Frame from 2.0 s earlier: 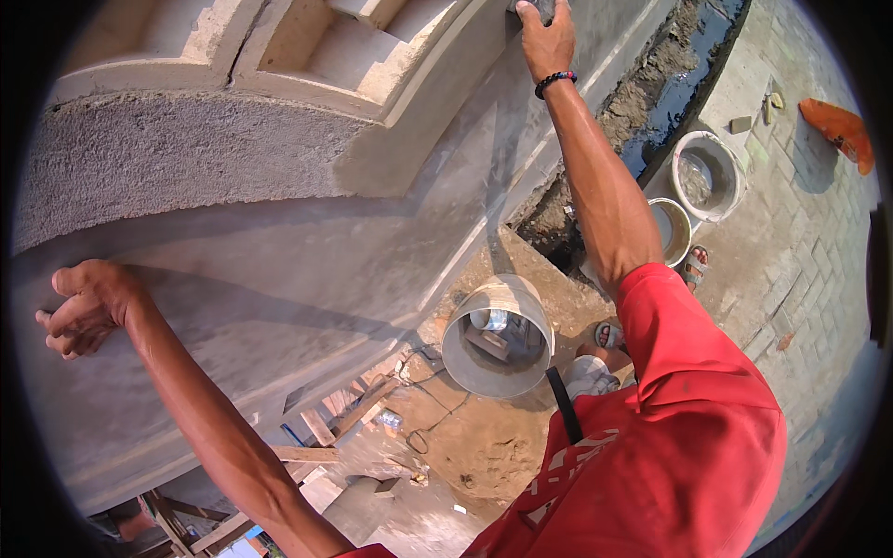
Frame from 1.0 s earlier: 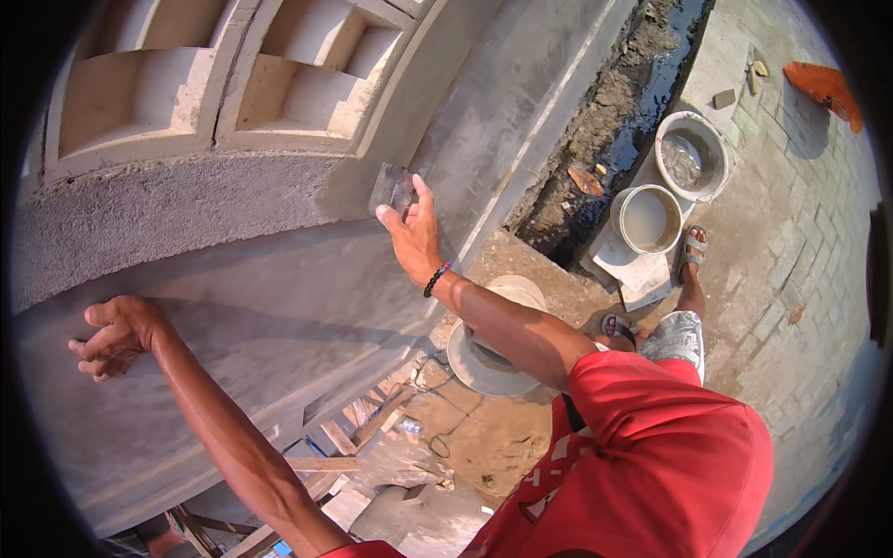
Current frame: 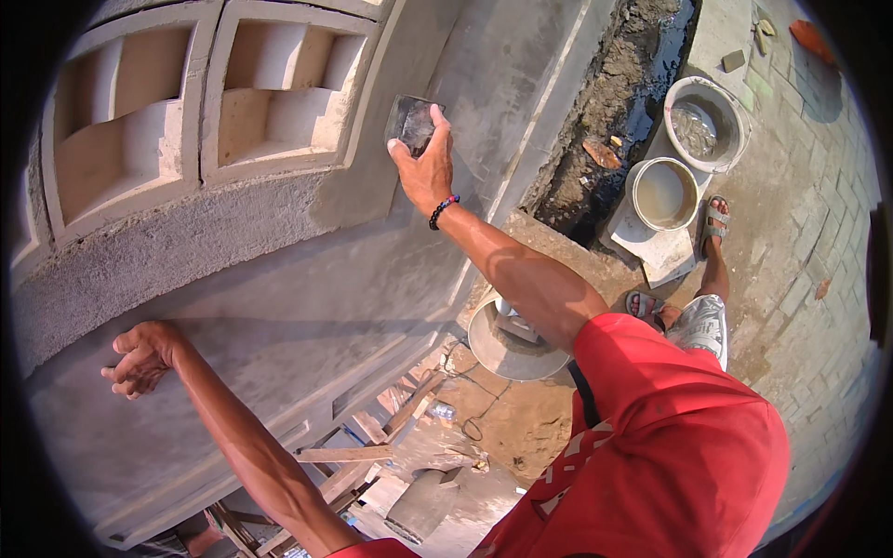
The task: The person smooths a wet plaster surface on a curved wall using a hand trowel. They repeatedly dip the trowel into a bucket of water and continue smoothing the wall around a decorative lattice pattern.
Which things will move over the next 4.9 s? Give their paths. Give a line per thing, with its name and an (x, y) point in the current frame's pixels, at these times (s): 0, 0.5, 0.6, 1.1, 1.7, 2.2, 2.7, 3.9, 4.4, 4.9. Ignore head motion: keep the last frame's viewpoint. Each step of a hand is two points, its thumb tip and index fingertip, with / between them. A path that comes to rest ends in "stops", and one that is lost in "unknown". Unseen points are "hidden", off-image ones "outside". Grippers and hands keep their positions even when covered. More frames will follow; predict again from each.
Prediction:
small dark rectangular hand trowel (sponge float): (412, 124) (417, 124) (389, 203) outside outside outside outside outside outside (619, 121)
left hand: (117, 338)/(108, 371) (116, 339)/(107, 368) (117, 342)/(109, 372) (121, 350)/(113, 379) (127, 359)/(119, 388) (130, 370)/(123, 399) (132, 376)/(126, 401) (134, 377)/(127, 401) (136, 377)/(129, 400) (140, 366)/(130, 391)
right hand: (399, 140)/(439, 107) (396, 148)/(440, 106) (381, 212)/(413, 165) (436, 15)/outside outside outside outside outside unknown

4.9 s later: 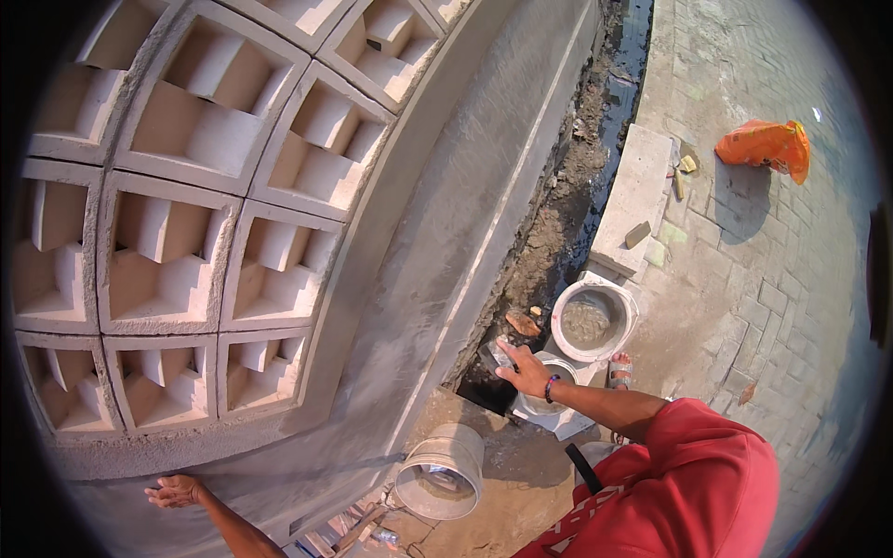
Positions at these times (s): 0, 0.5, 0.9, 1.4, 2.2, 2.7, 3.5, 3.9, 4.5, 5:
small dark rectangular hand trowel (sponge float): (494, 357) (760, 317) (710, 380) (733, 342) (793, 278) (770, 272) (757, 238) (695, 211) (620, 310) (595, 329)
left hand: (155, 479)/(143, 492) (505, 463)/(497, 450) (591, 499)/(581, 491) (670, 484)/(668, 477) (723, 392)/(719, 385) (695, 374)/(690, 370) (687, 363)/(685, 357) (695, 348)/(687, 353) (699, 397)/(688, 382) (703, 460)/(693, 458)
right hand: (502, 372)/(504, 340) (753, 326)/(761, 312) (713, 392)/(717, 368) (735, 355)/(735, 331) (792, 275)/(789, 266) (769, 274)/(767, 259) (755, 240)/(750, 226) (698, 210)/(691, 204) (618, 299)/(611, 302) (596, 324)/(588, 326)

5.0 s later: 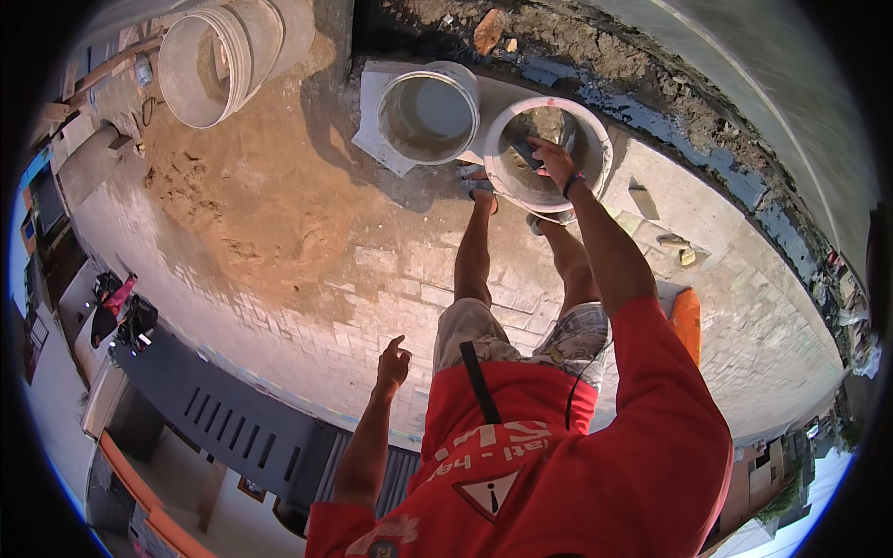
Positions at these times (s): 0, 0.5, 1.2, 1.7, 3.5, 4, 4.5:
small dark rectangular hand trowel (sponge float): (527, 152) (517, 155) (552, 167) (601, 217) (406, 124) (428, 119) (510, 129)
left hand: (404, 353)/(401, 335) (414, 354)/(413, 338) (405, 330)/(403, 310) (430, 208)/(444, 165) unknown
right hand: (536, 154)/(528, 138) (527, 162)/(521, 142) (571, 147)/(559, 156) (629, 215)/(598, 214) (431, 116)/(412, 122) (438, 108)/(428, 116) (539, 139)/(513, 115)

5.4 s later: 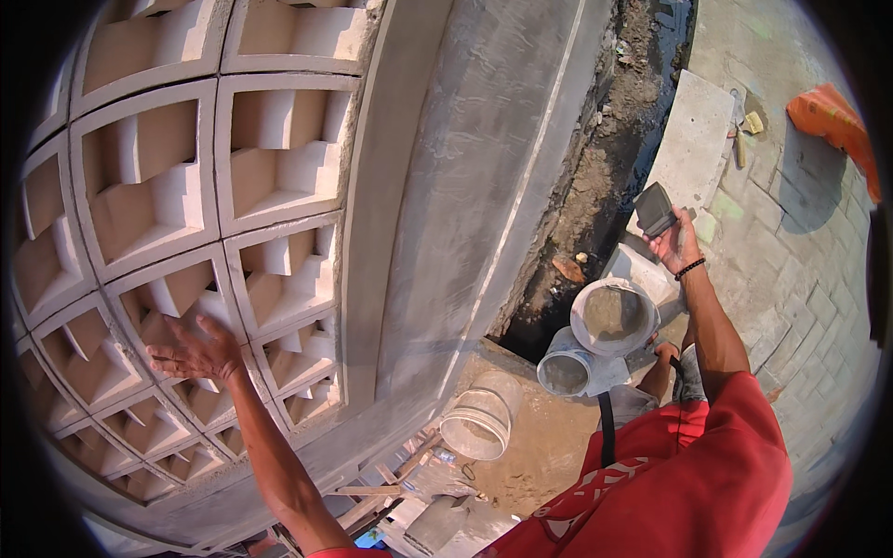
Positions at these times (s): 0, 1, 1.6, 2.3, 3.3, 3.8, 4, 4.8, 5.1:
small dark rectangular hand trowel (sponge float): (654, 209) (580, 166) (487, 219) (410, 215) (419, 221) (422, 219) (410, 171) (395, 246) (411, 185)
left hand: (198, 316)/(164, 315) (203, 317)/(169, 320) (203, 316)/(171, 320) (203, 313)/(169, 311) (204, 309)/(176, 305) (203, 307)/(177, 303) stops
right hand: (674, 205)/(649, 209) (604, 147)/(567, 158) (517, 208)/(484, 219) (406, 236)/(426, 195) (413, 242)/(432, 208) (414, 240)/(433, 200) (404, 206)/(427, 163) (387, 266)/(409, 228) (403, 218)/(426, 177)

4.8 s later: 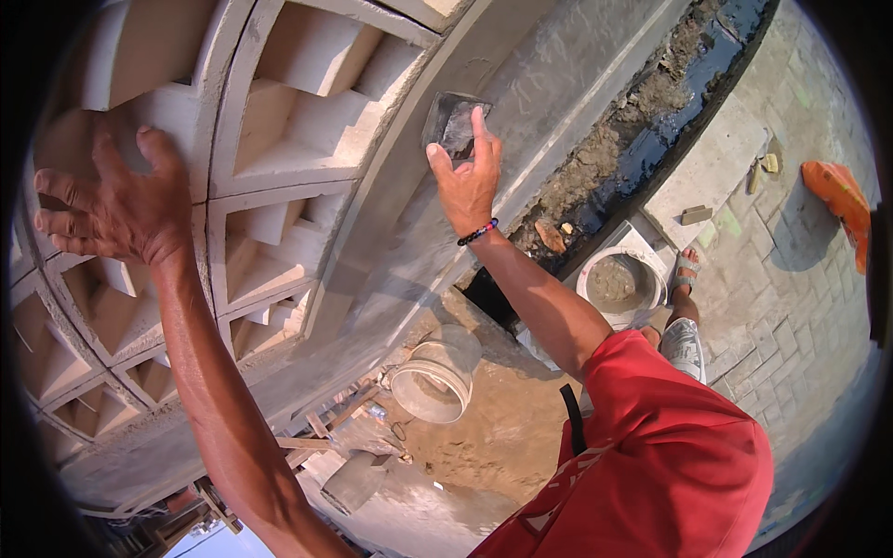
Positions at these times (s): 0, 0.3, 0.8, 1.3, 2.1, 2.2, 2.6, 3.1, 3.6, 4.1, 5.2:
small dark rectangular hand trowel (sponge float): (455, 127) (512, 60) (506, 55) (493, 69) (507, 87) (511, 50) (535, 65) (437, 217) (491, 178) (607, 139) outside
left hand: (144, 133)/(110, 120) (139, 138)/(105, 126) (139, 133)/(106, 121) (136, 134)/(103, 123) (139, 137)/(101, 129) (139, 130)/(101, 123) (145, 131)/(109, 120) (142, 128)/(98, 120) (141, 134)/(107, 119) (138, 136)/(102, 116) (137, 175)/(110, 179)
right hand: (437, 149)/(480, 111) (489, 92)/(529, 60) (491, 91)/(527, 61) (475, 100)/(517, 64) (484, 115)/(517, 80) (490, 78)/(529, 43) (502, 96)/(530, 67) (444, 224)/(444, 195) (536, 168)/(483, 170) (643, 143)/(605, 133) outside

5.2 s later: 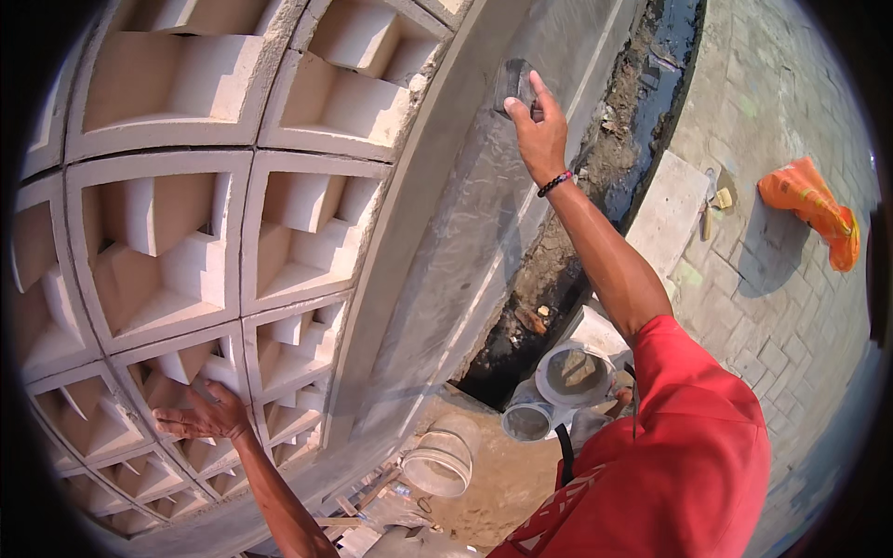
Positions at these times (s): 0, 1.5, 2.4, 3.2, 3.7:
small dark rectangular hand trowel (sponge float): (516, 88) (521, 63) (472, 114) (493, 63) (533, 16)
right hand: (502, 108)/(525, 82) (509, 80)/(531, 52) (462, 127)/(494, 84) (484, 73)/(514, 46) (511, 22)/(540, 3)

